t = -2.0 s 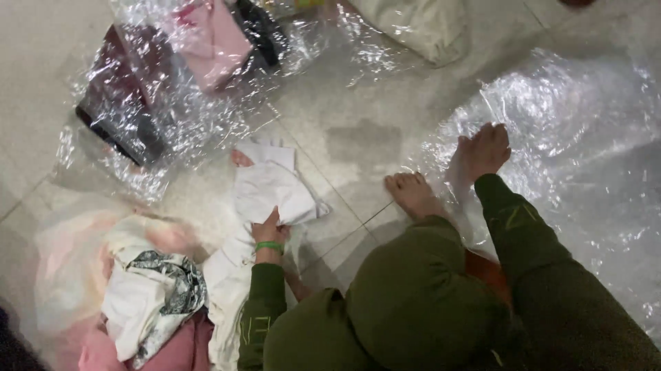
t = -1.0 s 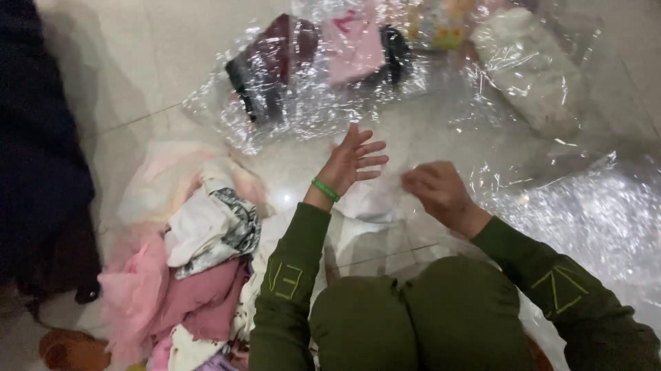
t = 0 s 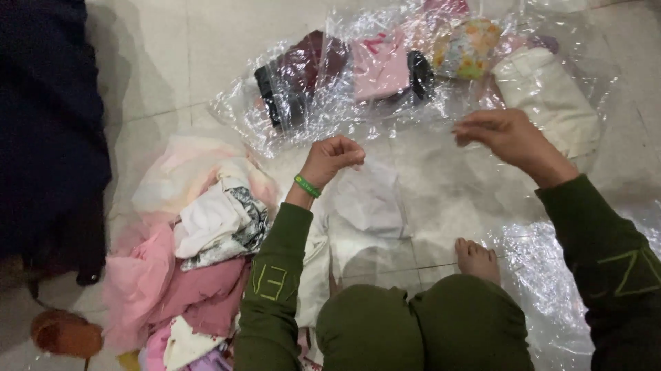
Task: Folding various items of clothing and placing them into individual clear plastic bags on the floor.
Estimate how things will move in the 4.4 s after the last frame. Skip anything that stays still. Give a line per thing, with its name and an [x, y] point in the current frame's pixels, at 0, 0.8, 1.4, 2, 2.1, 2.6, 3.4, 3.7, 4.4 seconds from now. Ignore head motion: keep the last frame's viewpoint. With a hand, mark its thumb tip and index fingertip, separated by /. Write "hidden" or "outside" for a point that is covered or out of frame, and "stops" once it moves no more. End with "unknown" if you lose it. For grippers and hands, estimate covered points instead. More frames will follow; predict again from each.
white garment with red print: [368, 198] [368, 198] [366, 186] [420, 193] [448, 188] [432, 200] [433, 224] [478, 230] [469, 180]
clear plastic bag: [408, 180] [410, 126] [179, 176] [267, 181] [294, 180] [374, 212] [385, 207] [389, 210] [427, 184]
left hand: [359, 156]/[358, 152] [260, 144]/[281, 119] [104, 161]/[103, 139] [222, 154]/[244, 127] [266, 154]/[292, 129] [399, 186]/[405, 176] [395, 194]/[406, 167] [427, 231]/[443, 206] [466, 268]/[494, 250]
right hand: [460, 133]/[454, 130] [532, 79]/[531, 79] [374, 229]/[360, 182] [424, 190]/[419, 179] [460, 204]/[450, 189] [450, 188]/[435, 175] [431, 216]/[412, 188] [450, 203]/[430, 189] [491, 171]/[469, 162]

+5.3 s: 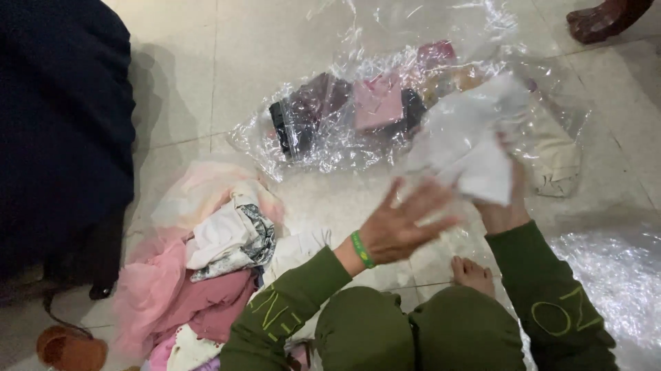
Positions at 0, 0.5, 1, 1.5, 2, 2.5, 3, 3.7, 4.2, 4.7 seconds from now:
white garment with red print: [470, 139] [453, 95] [450, 127] [366, 155] [344, 157] [391, 213] [400, 214] [400, 197] [395, 217] [390, 216]
clear plastic bag: [439, 113] [501, 134] [488, 144] [434, 163] [353, 133] [378, 184] [403, 186] [411, 166] [405, 240] [412, 256]
left hand: [440, 235]/[460, 216] [476, 261]/[509, 245] [409, 134]/[358, 49] [347, 168]/[350, 159] [331, 170]/[340, 169] [329, 180]/[311, 162] [339, 149]/[333, 125] [326, 117]/[335, 115] [327, 273]/[333, 251] [359, 283]/[372, 269]
right hand: [455, 137]/[462, 139] [476, 88]/[466, 88] [473, 125]/[464, 126] [466, 150]/[447, 133] [408, 128]/[409, 106] [427, 164]/[419, 160] [477, 139]/[470, 123] [519, 106]/[512, 108] [489, 262]/[481, 263] [534, 327]/[512, 244]

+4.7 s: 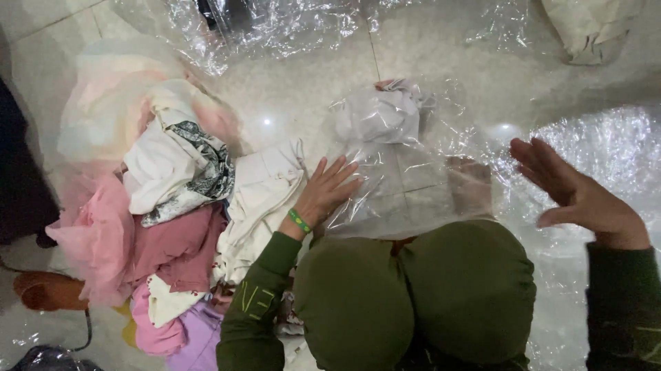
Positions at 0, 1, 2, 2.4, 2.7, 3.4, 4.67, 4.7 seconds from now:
white garment with red print: [380, 113] [378, 105] [384, 113] [388, 114] [379, 124] [382, 141] outside outside
clear plastic bag: [408, 160] [389, 124] [392, 142] [398, 144] [391, 155] [385, 158] outside outside
left hand: [349, 195]/[362, 180] [335, 160]/[340, 155] [349, 127]/[335, 103] [383, 138]/[393, 119] [387, 146]/[385, 118] [369, 149]/[345, 112] [369, 125]/[374, 117] [374, 132]/[379, 123]
right hand: [540, 230]/[534, 138] [457, 144]/[451, 138] [443, 135]/[443, 145] [449, 142]/[448, 152] [402, 136]/[403, 112] [411, 145]/[412, 114] outside outside

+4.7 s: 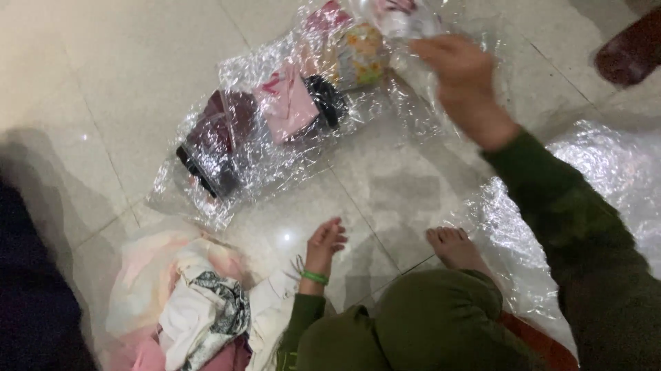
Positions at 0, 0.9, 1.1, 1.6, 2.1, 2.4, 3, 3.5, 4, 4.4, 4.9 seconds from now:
white garment with red print: [401, 16] hidden hidden hidden [395, 57] stops
clear plastic bag: [418, 46] hidden hidden hidden [399, 92] stops
white garment with pink tag: [189, 322] [189, 322] [189, 322] [189, 322] [163, 308] [163, 310] [112, 319] [146, 300] [365, 199] [375, 209] [375, 203]
left hand: [336, 228]/[340, 218] [284, 263]/[286, 261] [215, 291]/[214, 285] [222, 287]/[198, 280] [186, 274]/[173, 257] [193, 285]/[175, 266] [135, 291]/[117, 290] [178, 231]/[157, 211] [311, 203]/[291, 199] [334, 206]/[322, 202] [331, 239]/[318, 237]
right hand: [436, 55]/[412, 44] [303, 273]/[280, 259] [290, 288]/[275, 276] [293, 292]/[279, 282] [293, 287]/[280, 279] [293, 282]/[283, 273] [289, 283]/[278, 274] [297, 207]/[309, 151] [387, 173]/[383, 170] [393, 192]/[401, 186] [410, 184]/[417, 170]

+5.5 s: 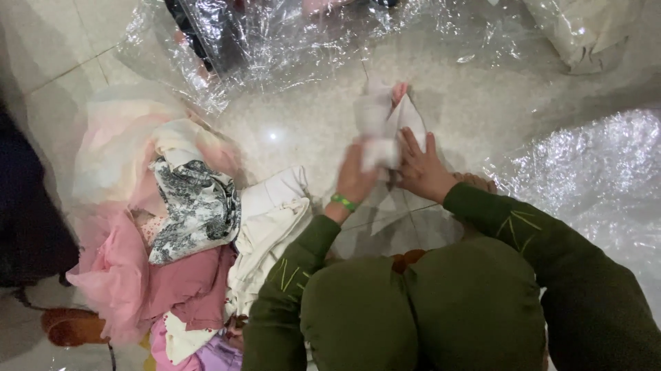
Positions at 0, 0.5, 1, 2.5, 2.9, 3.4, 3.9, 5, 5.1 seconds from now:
white garment with pink tag: [390, 129] [412, 129] [418, 129] [427, 164] [427, 164] [427, 164] [407, 169] [402, 186] [397, 184]
clear plastic bag: hidden [630, 198] [631, 202] [537, 70] [427, 110] [272, 147] [132, 303] [322, 187] [328, 189]
left hand: [382, 162]/[362, 135] [413, 181]/[412, 148] [406, 165]/[404, 137] [366, 85]/[366, 53] [308, 96]/[312, 97] [204, 104]/[208, 85] [80, 207]/[91, 186] [339, 141]/[341, 143] [324, 142]/[330, 139]
right hand: [395, 185]/[392, 153] [537, 152]/[565, 151] [561, 159]/[571, 157] [473, 138]/[475, 145] [414, 163]/[409, 123] [508, 98]/[505, 87] [406, 146]/[411, 145] [404, 167]/[393, 136] [398, 162]/[391, 139]

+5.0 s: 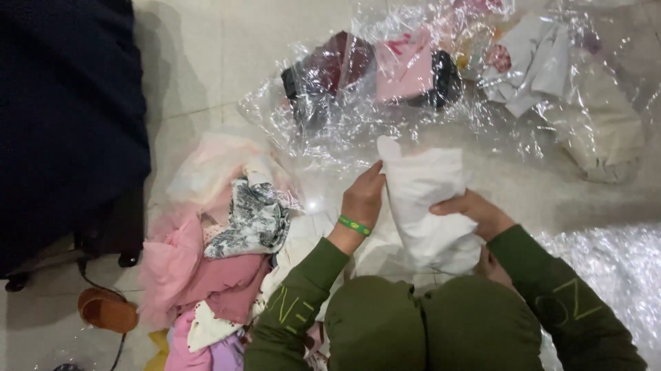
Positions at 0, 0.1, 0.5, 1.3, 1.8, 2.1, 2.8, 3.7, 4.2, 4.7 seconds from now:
white garment with pink tag: [431, 208] [427, 209] [442, 182] [441, 62] [447, 71] [422, 143] [403, 182] [407, 178] [416, 151] [414, 174]
clear plastic bag: [367, 196] [372, 197] [404, 173] [474, 121] [463, 118] [432, 181] [413, 211] [420, 182] [422, 170] [415, 187]
left hand: [383, 176]/[383, 179] [371, 174]/[375, 174] [423, 204]/[419, 204] [503, 277]/[524, 289] [367, 128]/[353, 120] [386, 194]/[374, 180] [358, 237]/[356, 227] [329, 172]/[328, 152] [351, 198]/[354, 203] [403, 206]/[413, 189]
right hand: [432, 214]/[426, 190] [428, 210]/[424, 193] [438, 188]/[441, 176] [437, 76]/[432, 60] [449, 83]/[443, 75] [451, 186]/[455, 168] [471, 222]/[465, 218] [518, 145]/[512, 132] [507, 193]/[501, 198] [471, 217]/[472, 226]

